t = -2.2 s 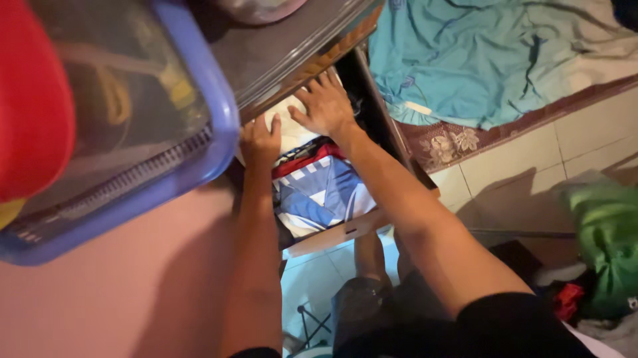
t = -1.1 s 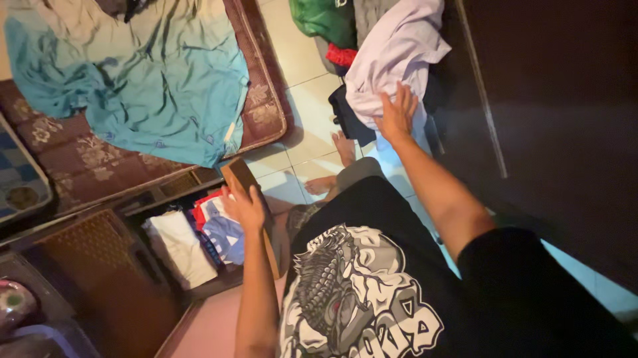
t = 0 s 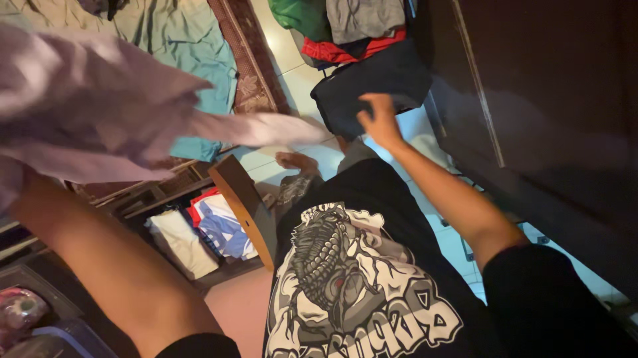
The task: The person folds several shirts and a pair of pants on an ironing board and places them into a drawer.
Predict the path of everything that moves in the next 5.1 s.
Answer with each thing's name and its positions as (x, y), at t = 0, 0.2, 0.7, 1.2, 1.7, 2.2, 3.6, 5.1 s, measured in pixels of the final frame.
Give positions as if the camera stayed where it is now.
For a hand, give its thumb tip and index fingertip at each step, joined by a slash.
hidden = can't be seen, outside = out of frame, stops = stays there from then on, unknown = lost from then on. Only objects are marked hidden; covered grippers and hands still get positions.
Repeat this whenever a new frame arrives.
pale lilac long-sleeved shirt: (100, 104) (94, 88) (159, 101) stops
folded dark grey T-shirt: (369, 87) (369, 87) (359, 95) (328, 115) (168, 192) (141, 252) (181, 215) (175, 256)
left hand: (110, 172)/(89, 166) (151, 150)/(140, 150) (283, 164)/(279, 157) (317, 182)/(319, 172) (196, 274)/(188, 235) (214, 282)/(200, 267) (194, 261)/(202, 256) (231, 208)/(214, 218)
right hand: (362, 115)/(365, 98) (399, 95)/(405, 80) (370, 92)/(358, 75) (339, 137)/(331, 125) (202, 247)/(181, 219) (104, 278)/(104, 275) (167, 226)/(162, 223) (358, 74)/(343, 46)

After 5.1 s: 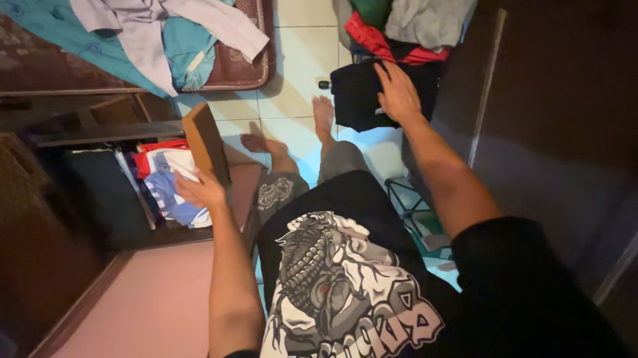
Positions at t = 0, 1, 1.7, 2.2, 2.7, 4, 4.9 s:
folded black T-shirt with white label: (379, 96) (277, 88) (143, 125) (169, 180) (133, 184) (116, 178) (110, 184)
khaki brown garment: hidden hidden (425, 100) (425, 100) hidden hidden (399, 104)
left hand: (197, 169)/(173, 172) (261, 143)/(276, 130) (114, 227)/(124, 200) (148, 216)/(159, 207) (125, 220)/(135, 221) (114, 215)/(107, 222) (238, 143)/(228, 130)
right hand: (382, 95)/(381, 63) (298, 111)/(283, 75) (122, 148)/(104, 130) (156, 149)/(161, 146) (103, 163)/(104, 158) (91, 158)/(77, 145) (384, 123)/(393, 91)

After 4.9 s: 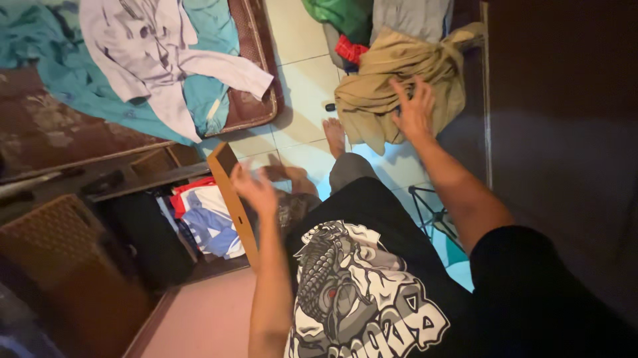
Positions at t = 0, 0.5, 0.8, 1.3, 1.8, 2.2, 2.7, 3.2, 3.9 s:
drawer with orange-brown front: (235, 204) (235, 204) (235, 204) (235, 204) (235, 204) (235, 204) (235, 204) (235, 204) (246, 210)
khaki brown garment: (399, 87) (404, 89) (356, 152) (119, 144) (138, 82) stops
left hand: (262, 171)/(249, 161) (345, 163)/(330, 131) (321, 173)/(321, 156) (146, 149)/(140, 142) (205, 178)/(212, 177) (240, 234)/(251, 228) (237, 232)/(250, 224) (236, 235)/(237, 221) (245, 244)/(258, 251)
right hand: (394, 114)/(396, 83) (364, 116)/(363, 117) (325, 205)/(324, 205) (358, 166)/(349, 141) (374, 130)/(373, 108) (420, 19)/outside outside (404, 14)/outside (219, 182)/(231, 158)

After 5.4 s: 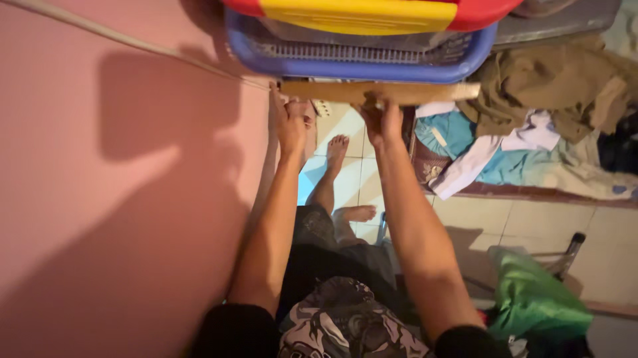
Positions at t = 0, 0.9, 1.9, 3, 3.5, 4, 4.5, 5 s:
drawer with orange-brown front: hidden (375, 74) (345, 168) (360, 177) stops
folded grey pants: hidden hidden (377, 124) (377, 124) (377, 115) (384, 129) (411, 190) (514, 139)
left hand: (295, 99)/(270, 82) (344, 65)/(353, 76) (346, 158)/(354, 154) (358, 157)/(366, 144) (352, 122)/(358, 121) (330, 163)/(329, 157) (357, 169)/(363, 165) (465, 126)/(468, 111)
right hand: (383, 93)/(374, 93) (376, 205)/(373, 200) (362, 230)/(362, 225) (374, 248)/(376, 241) (373, 186)/(373, 176) (382, 147)/(380, 143) (416, 217)/(406, 213) (556, 166)/(555, 159)

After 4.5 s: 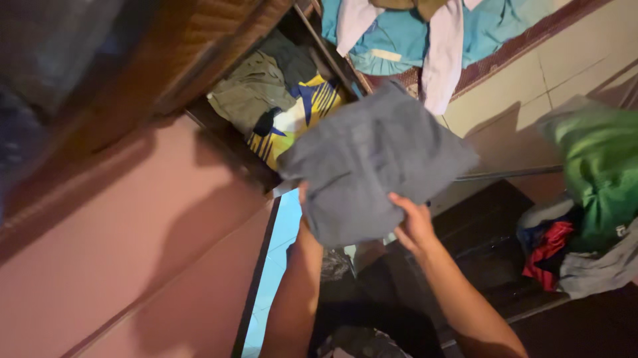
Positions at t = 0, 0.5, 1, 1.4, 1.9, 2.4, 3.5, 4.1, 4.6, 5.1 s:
folded grey pants: (374, 164) (440, 27) hidden hidden hidden hidden hidden outside hidden hidden
yellow and blue jersey: (294, 119) (294, 119) (294, 119) (298, 120) (300, 115) (305, 113) (334, 150) outside hidden hidden
black shirt with white trim: hidden hidden hidden hidden (336, 126) (336, 126) (336, 126) (336, 126) (336, 126) (310, 125)
left hand: (305, 180)/(311, 168) (357, 69)/(355, 40) (285, 159)/(284, 154) (328, 121)/(328, 98) (310, 122)/(315, 95) (279, 146)/(278, 136) (283, 172)/(301, 156) (521, 210)/(517, 204) (632, 219)/outside (325, 136)/(328, 126)
right hand: (394, 195)/(386, 193) (517, 26)/(510, 16) (440, 6)/(434, 8) (348, 147)/(344, 136) (340, 164)/(334, 156) (297, 131)/(317, 110) (353, 180)/(350, 159) (599, 266)/(598, 244) unknown

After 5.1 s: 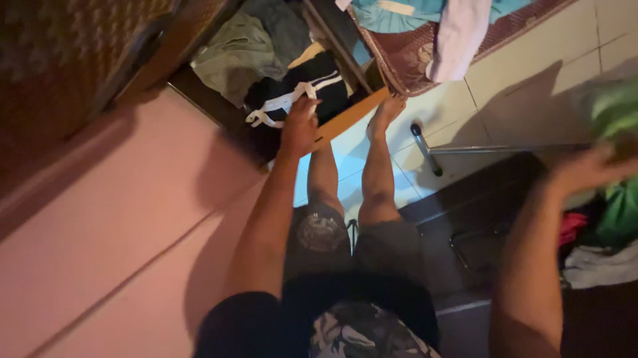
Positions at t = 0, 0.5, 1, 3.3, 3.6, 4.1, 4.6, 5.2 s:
black shirt with white trim: (297, 99) (280, 110) (279, 126) hidden hidden hidden hidden hidden
cream garment: (307, 54) (318, 79) (276, 102) hidden hidden hidden hidden hidden
olive green garment: (236, 58) (236, 58) (236, 58) (238, 60) (274, 127) (451, 67) hidden hidden
left hand: (314, 112)/(318, 101) (330, 101)/(332, 92) (280, 127)/(285, 117) (240, 76)/(235, 64) (275, 147)/(265, 131) (295, 94)/(285, 75) (251, 89)/(228, 52) (256, 102)/(231, 82)
right hand: (575, 126)/(610, 117) (338, 120)/(335, 105) (296, 142)/(294, 103) (545, 135)/(555, 122) (373, 142)/(371, 130) (481, 70)/(463, 52) (460, 41)/(436, 23) (389, 108)/(378, 108)

